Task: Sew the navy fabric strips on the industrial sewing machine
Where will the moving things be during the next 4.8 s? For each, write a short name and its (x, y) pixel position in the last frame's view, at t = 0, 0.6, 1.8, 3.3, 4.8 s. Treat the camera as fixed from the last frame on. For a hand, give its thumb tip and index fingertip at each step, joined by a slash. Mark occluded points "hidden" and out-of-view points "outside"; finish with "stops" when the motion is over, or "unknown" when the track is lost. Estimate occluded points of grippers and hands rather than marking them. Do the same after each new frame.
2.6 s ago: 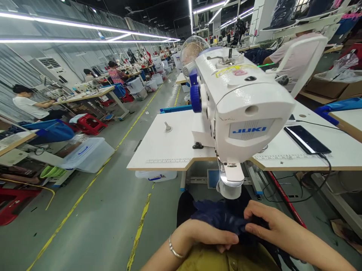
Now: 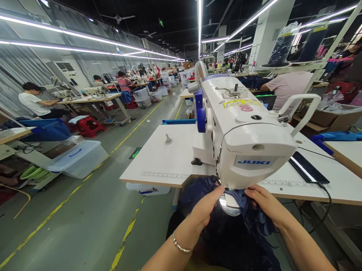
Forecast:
navy fabric garment: (232, 226) (234, 225) (231, 226) (230, 229) (222, 235)
left hand: (229, 187)/(226, 195) (227, 185)/(228, 192) (227, 186)/(229, 189) (218, 187)/(214, 202) (233, 248)/outside
right hand: (244, 189)/(245, 195) (245, 188)/(247, 194) (243, 188)/(245, 195) (242, 189)/(245, 199) (246, 241)/(235, 238)

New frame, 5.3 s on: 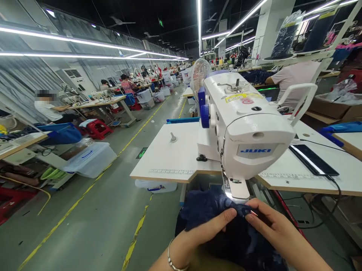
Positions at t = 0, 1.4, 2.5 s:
navy fabric garment: (235, 228) (232, 217) (233, 214)
left hand: (231, 211)/(230, 231) (232, 186)/(236, 183) (234, 184)/(235, 184)
right hand: (247, 212)/(240, 206) (243, 188)/(242, 192) (257, 186)/(240, 182)

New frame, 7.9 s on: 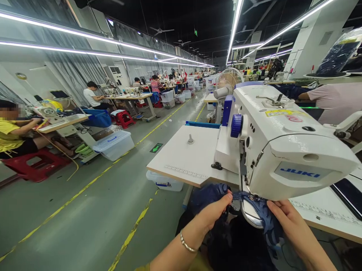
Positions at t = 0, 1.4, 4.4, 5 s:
navy fabric garment: (240, 235) (256, 262) (255, 236) (252, 236)
left hand: (232, 193)/(234, 198) (259, 250)/outside (257, 200)/(261, 200) (255, 203)/(259, 202)
right hand: (268, 200)/(261, 192) (263, 258)/(268, 268) (276, 206)/(269, 209) (271, 211)/(262, 204)

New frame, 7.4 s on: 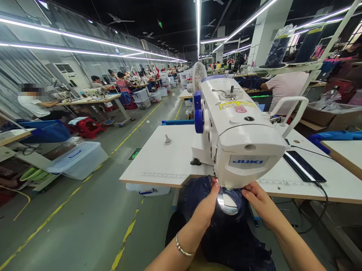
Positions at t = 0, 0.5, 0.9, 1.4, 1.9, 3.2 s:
navy fabric garment: (227, 226) (227, 226) (226, 224) (221, 227) (227, 234) (233, 248)
left hand: (218, 182)/(219, 181) (219, 182)/(218, 180) (218, 183)/(220, 182) (215, 188)/(218, 190) (211, 191)/(209, 192) (217, 217)/(224, 225)
right hand: (242, 189)/(241, 188) (242, 189)/(241, 189) (241, 189)/(239, 189) (240, 189)/(235, 185) (239, 188)/(238, 187) (261, 251)/(259, 252)

